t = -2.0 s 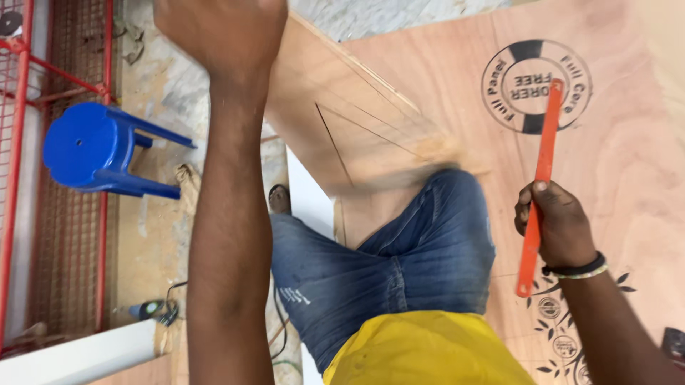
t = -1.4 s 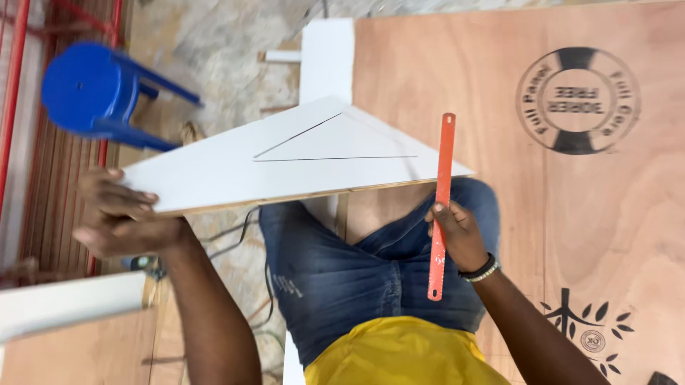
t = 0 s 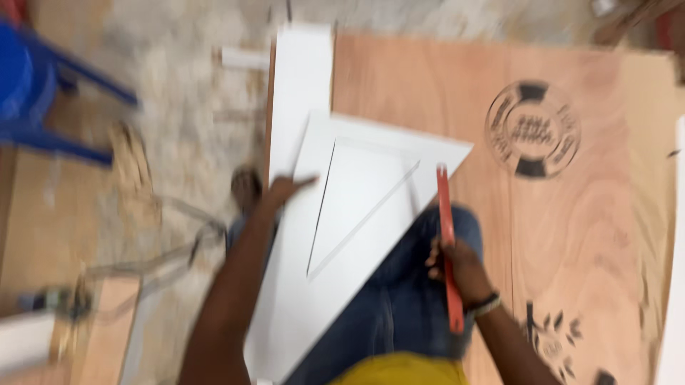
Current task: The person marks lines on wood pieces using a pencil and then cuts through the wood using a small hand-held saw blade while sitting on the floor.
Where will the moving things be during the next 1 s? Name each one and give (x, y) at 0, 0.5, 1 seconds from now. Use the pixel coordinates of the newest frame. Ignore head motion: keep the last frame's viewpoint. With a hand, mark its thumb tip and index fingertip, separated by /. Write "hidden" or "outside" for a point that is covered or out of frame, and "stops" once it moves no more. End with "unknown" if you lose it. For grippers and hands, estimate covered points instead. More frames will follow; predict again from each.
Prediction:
triangular white laminated plywood piece: (342, 209) (367, 124) (386, 37)
orange hacksaw blade: (448, 248) (429, 200) (537, 117)
left hand: (317, 182)/(295, 196) (310, 107)/(298, 115) (296, 121)/(292, 131)
right hand: (445, 240)/(435, 244) (426, 199)/(414, 191) (520, 127)/(503, 123)

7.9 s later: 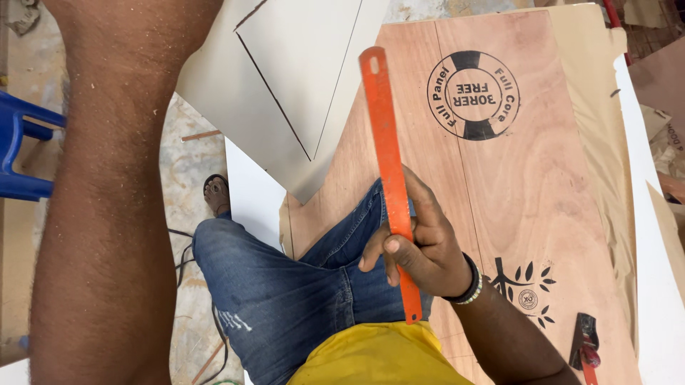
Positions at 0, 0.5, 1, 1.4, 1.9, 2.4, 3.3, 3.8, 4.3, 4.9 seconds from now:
triangular white laminated plywood piece: hidden hidden (298, 27) (300, 24) (330, 37) (306, 26) (308, 33) (280, 37) (298, 30) (299, 31)
orange hacksaw blade: (393, 184) (355, 190) (340, 176) (339, 180) (324, 128) (320, 121) (320, 122) (356, 158) (330, 168) (337, 168)
right hand: (389, 236)/(399, 165) (352, 169)/(310, 156) (336, 158)/(301, 135) (337, 156)/(305, 168) (293, 64)/(286, 86) (282, 53)/(278, 75) (280, 62)/(277, 84) (366, 146)/(359, 171) (328, 144)/(321, 170) (333, 146)/(327, 169)

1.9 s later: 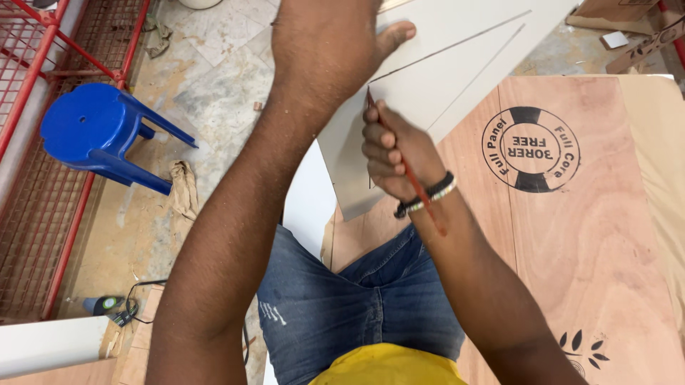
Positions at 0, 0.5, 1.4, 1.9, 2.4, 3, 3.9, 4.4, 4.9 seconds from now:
triangular white laminated plywood piece: (423, 86) (402, 75) (402, 81) (378, 82) (394, 77) (394, 79) (413, 85) (413, 90) (358, 89)
orange hacksaw blade: (401, 158) (400, 152) (400, 152) (428, 187) (401, 192) (407, 194) (395, 152) (386, 159) (513, 196)
left hand: (410, 33)/(368, 3) (387, 23)/(341, 17) (378, 31)/(330, 24) (338, 27)/(288, 19) (362, 24)/(311, 21) (359, 25)/(310, 17) (379, 34)/(327, 25) (377, 43)/(330, 31) (293, 43)/(248, 43)
right hand: (384, 103)/(376, 120) (380, 94)/(374, 110) (376, 100)/(372, 117) (438, 178)/(429, 198) (403, 172)/(393, 193) (405, 175)/(398, 194) (372, 115)/(365, 133) (362, 113)/(358, 131) (521, 181)/(510, 187)

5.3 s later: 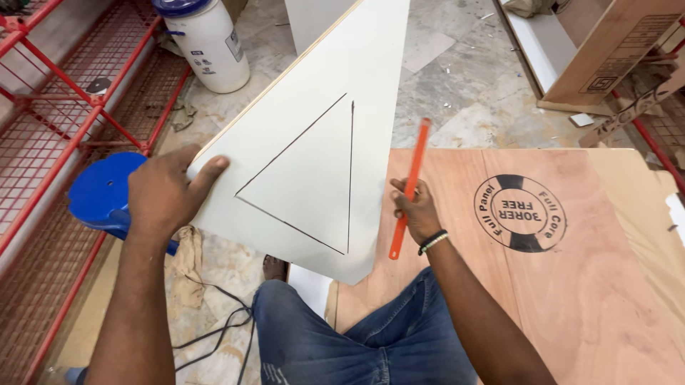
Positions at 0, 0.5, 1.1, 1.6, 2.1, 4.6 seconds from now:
triangular white laminated plywood piece: (316, 166) (323, 159) (371, 222) (379, 223) (387, 225) hidden
orange hacksaw blade: (411, 189) (433, 136) (444, 198) (429, 263) (373, 284) (379, 297)
left hand: (228, 162)/(206, 164) (256, 202)/(251, 200) (313, 213)/(304, 211) unknown
right hand: (395, 193)/(404, 182) (409, 163)/(422, 146) (432, 217)/(444, 203) (435, 256)/(422, 261) (375, 275)/(364, 276) (381, 291)/(367, 289)

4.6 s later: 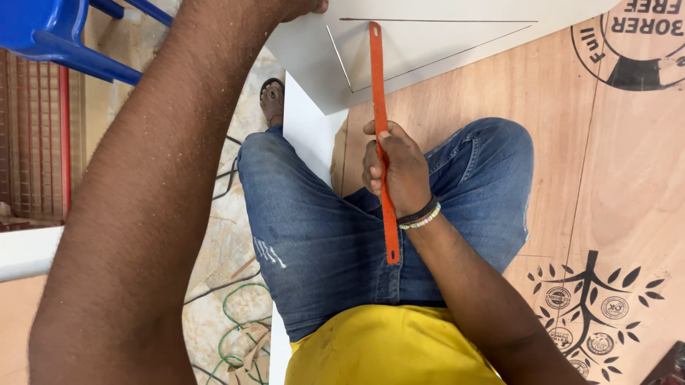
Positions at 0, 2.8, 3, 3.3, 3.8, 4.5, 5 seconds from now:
triangular white laminated plywood piece: hidden hidden hidden hidden (402, 17) outside (379, 10)
orange hacksaw blade: (382, 142) (357, 69) (351, 99) (349, 87) (335, 93) (338, 80) (365, 126)
right hand: (385, 134)/(365, 132) (352, 33)/(332, 41) (352, 56)/(332, 68) (347, 49)/(327, 63) (330, 58)/(312, 71) (334, 51)/(316, 64) (358, 88)/(347, 98)

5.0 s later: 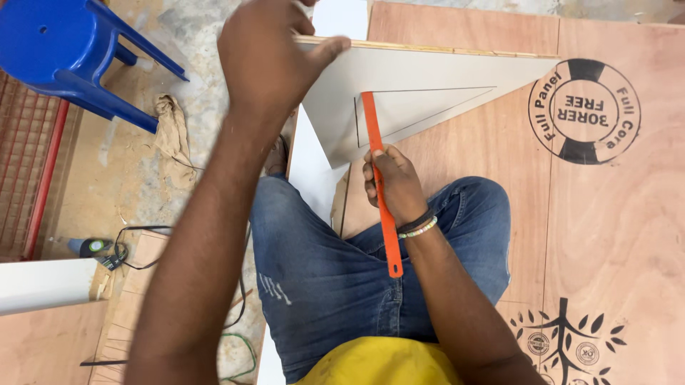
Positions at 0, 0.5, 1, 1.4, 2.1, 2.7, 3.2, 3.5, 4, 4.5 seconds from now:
triangular white laminated plywood piece: (405, 98) (383, 87) (386, 91) (395, 88) (398, 91) (391, 86) (393, 88) (393, 85) (392, 82) (375, 72)
orange hacksaw blade: (381, 182) (379, 177) (383, 159) (381, 153) (385, 171) (410, 196) (391, 183) (391, 168) (378, 129) (375, 123)
left hand: (344, 58)/(310, 33) (306, 23)/(301, 30) (323, 33)/(309, 37) (340, 46)/(321, 45) (326, 32)/(310, 29) (310, 32)/(297, 33) (311, 35)/(296, 35) (310, 35)/(298, 38) (340, 50)/(315, 51) (340, 52)/(326, 53)
right hand: (378, 151)/(368, 158) (373, 138)/(365, 161) (371, 111)/(367, 135) (377, 112)/(370, 136) (376, 126)/(369, 148) (404, 167)/(396, 191) (388, 156)/(381, 178) (382, 127)/(377, 150) (367, 98)/(366, 124) (381, 125)/(367, 140)

